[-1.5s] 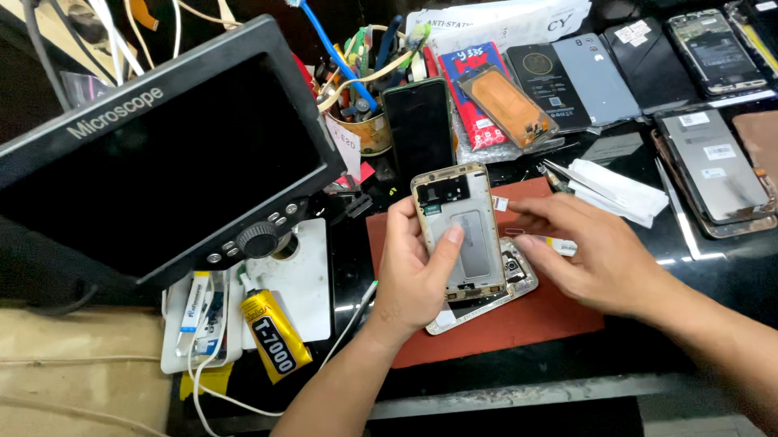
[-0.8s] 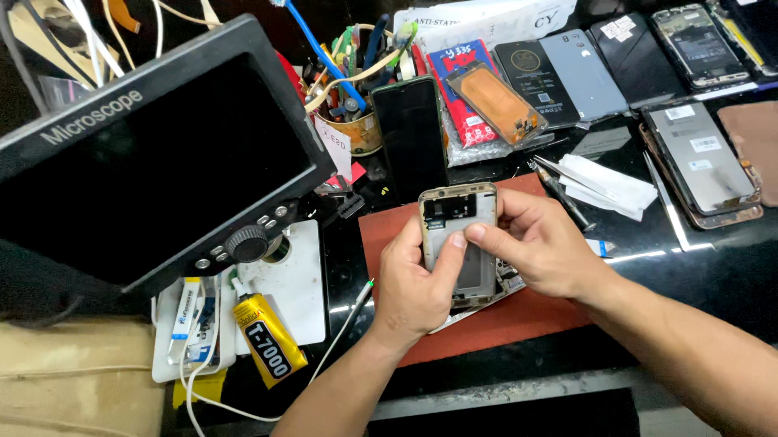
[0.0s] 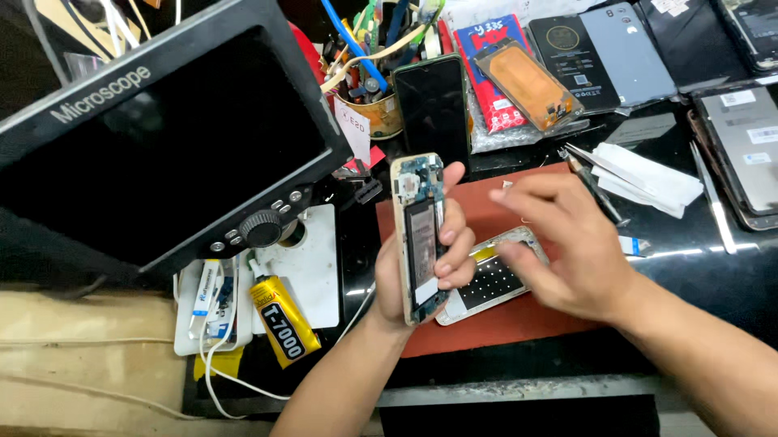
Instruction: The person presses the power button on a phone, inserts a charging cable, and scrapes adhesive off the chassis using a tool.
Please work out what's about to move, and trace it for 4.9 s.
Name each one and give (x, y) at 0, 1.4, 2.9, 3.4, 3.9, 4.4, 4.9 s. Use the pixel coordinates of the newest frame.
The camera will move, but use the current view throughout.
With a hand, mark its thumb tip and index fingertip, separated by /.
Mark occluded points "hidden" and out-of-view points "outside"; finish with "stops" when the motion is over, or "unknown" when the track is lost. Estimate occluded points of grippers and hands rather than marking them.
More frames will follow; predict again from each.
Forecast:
gold phone body with exposed internals: (419, 237) (442, 251) (662, 149) (741, 177) (686, 180) (666, 190) (668, 188)
left hand: (415, 218)/(459, 169) (433, 225)/(504, 195) (457, 195)/(420, 152) (480, 112)/(448, 56) (518, 174)/(527, 160) (518, 198)/(515, 189) (515, 199)/(506, 204)
right hand: (502, 242)/(497, 194) (506, 260)/(495, 215) (688, 150)/(667, 140) (750, 156)/(741, 126) (705, 168)/(702, 131) (678, 179)/(691, 146) (664, 167)/(672, 144)

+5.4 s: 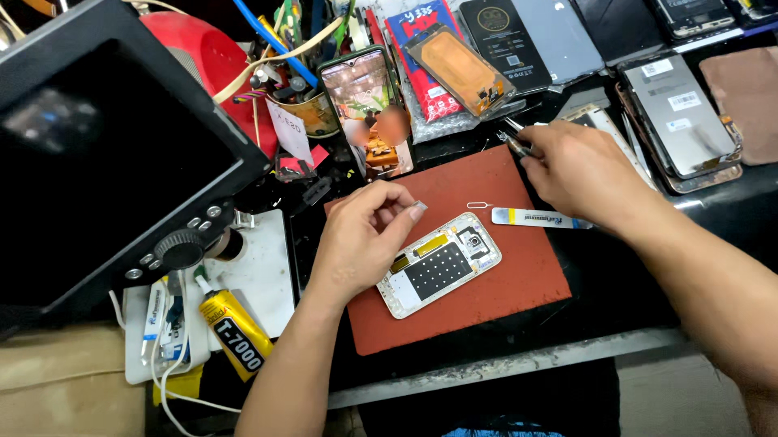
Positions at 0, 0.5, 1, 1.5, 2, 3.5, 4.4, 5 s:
gold phone body with exposed internals: (602, 131) (602, 131) (602, 131) (610, 145) (714, 191) (616, 176) stops
small SIM tray: (419, 206) (443, 207) (489, 184) (535, 162) (605, 210) (601, 163) (614, 163) (623, 163)
small dark-handled brush: (519, 147) (619, 82) (653, 124) (647, 104) (743, 174) (657, 124) (635, 161) (662, 169)
left hand: (417, 215)/(413, 209) (444, 206)/(440, 209) (577, 162)/(575, 156) (539, 167)/(536, 163) (610, 207)/(597, 204) (615, 168)/(606, 152) (616, 152)/(616, 157) (611, 168)/(622, 164)
right hand: (531, 163)/(524, 137) (633, 98)/(625, 75) (647, 128)/(642, 118) (581, 167)/(635, 142) (700, 216)/(738, 194) (683, 132)/(649, 105) (660, 169)/(623, 161) (679, 178)/(651, 164)

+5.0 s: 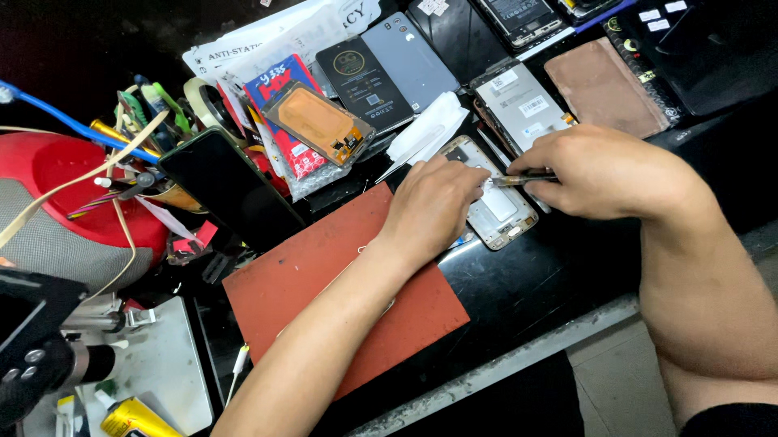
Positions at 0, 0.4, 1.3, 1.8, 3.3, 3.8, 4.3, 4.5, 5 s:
small SIM tray: (491, 180) (487, 178) (477, 180) stops
small dark-handled brush: (525, 178) (528, 178) (528, 176) (520, 177) hidden hidden (444, 162) (385, 202) (426, 155)
left hand: (475, 191)/(483, 184) (473, 188)/(484, 167) (486, 190)/(495, 175) (304, 170)/(240, 129) (229, 270)/(199, 243) (231, 271)/(204, 245) (240, 272)/(214, 240) (243, 269)/(218, 245) (238, 267)/(228, 248)

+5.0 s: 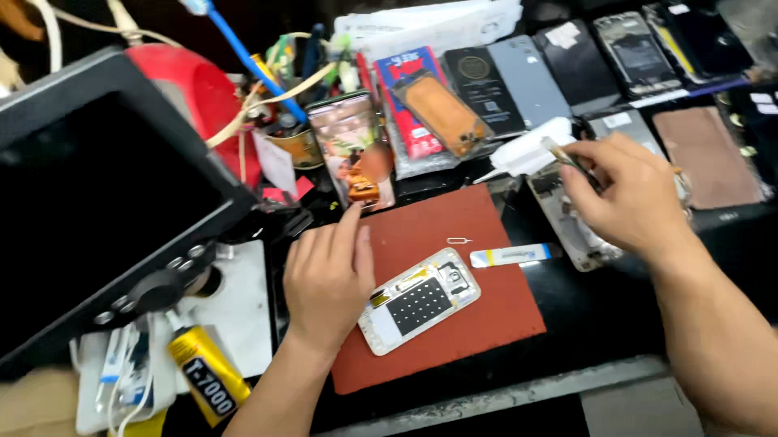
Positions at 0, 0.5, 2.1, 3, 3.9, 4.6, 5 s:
smartphone in dark green case: (353, 153) (353, 153) (387, 280) (381, 321) (407, 307) (399, 318) (380, 321)
small dark-handled brush: (576, 166) (505, 194) hidden (525, 215) stops
left hand: (362, 226)/(358, 206) (412, 278)/(436, 252) outside outside outside/(330, 422) outside outside/(249, 416)
right hand: (569, 170)/(565, 148) (505, 208)/(514, 189) (421, 296)/(404, 225) (400, 364)/(403, 285) (416, 350)/(423, 289) (399, 374)/(418, 297) (380, 379)/(395, 323)

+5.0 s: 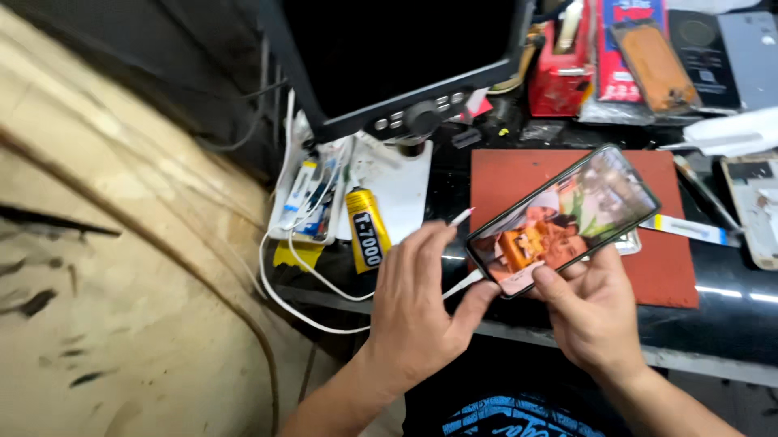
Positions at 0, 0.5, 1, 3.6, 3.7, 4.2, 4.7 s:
smartphone in dark green case: (563, 221) (389, 241) (320, 196) stops
white phone chassis with black dotted pad: (627, 243) (627, 243) (627, 243) (627, 243) (627, 243) (564, 238) (536, 188)
white charging cable: (334, 330) (263, 310) (280, 329) (301, 275) stops
flat white, blue and yellow pry tool: (688, 228) (688, 228) (688, 228) (688, 228) (688, 228) (674, 223) (684, 181)
left hand: (495, 290)/(459, 240) (395, 293)/(347, 213) (333, 230)/(285, 174) (409, 326)/(420, 303) (454, 304)/(462, 281) (586, 259)/(590, 191) (565, 207)/(566, 150)
right hand: (538, 273)/(565, 233) (454, 300)/(455, 253) (586, 294)/(595, 252) unknown

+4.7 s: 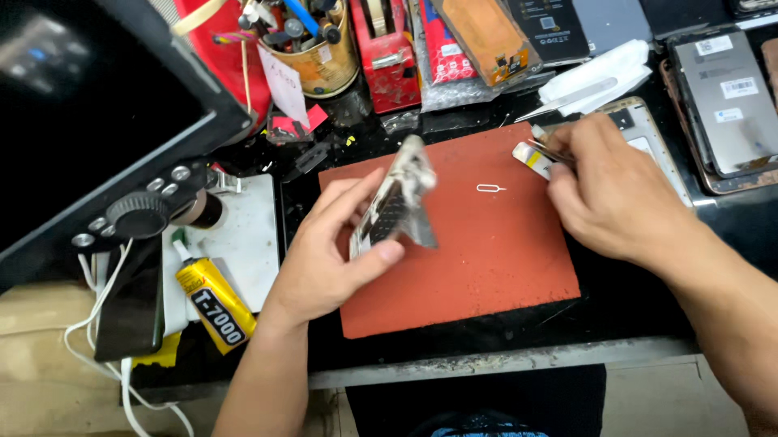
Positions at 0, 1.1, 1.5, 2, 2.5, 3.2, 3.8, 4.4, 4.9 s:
white phone chassis with black dotted pad: (391, 204) (423, 227) (446, 246) stops
slim metal scraping knife: (553, 154) (517, 254) (509, 193) (510, 203) (512, 208) (512, 209) (510, 206) (518, 222) (521, 223)
left hand: (394, 247)/(383, 174) (429, 273)/(417, 192) (453, 295)/(445, 211) (448, 289)/(436, 216) (449, 286)/(437, 216) (448, 287)/(438, 215) (448, 287)/(438, 216) (450, 286)/(436, 211) (451, 284)/(436, 209)
right hand: (559, 170)/(555, 148) (500, 241)/(478, 213) (544, 202)/(504, 181) (530, 199)/(522, 191) (535, 205)/(527, 199) (533, 212)/(521, 203) (530, 204)/(522, 198) (530, 231)/(522, 217) (521, 234)/(519, 217)

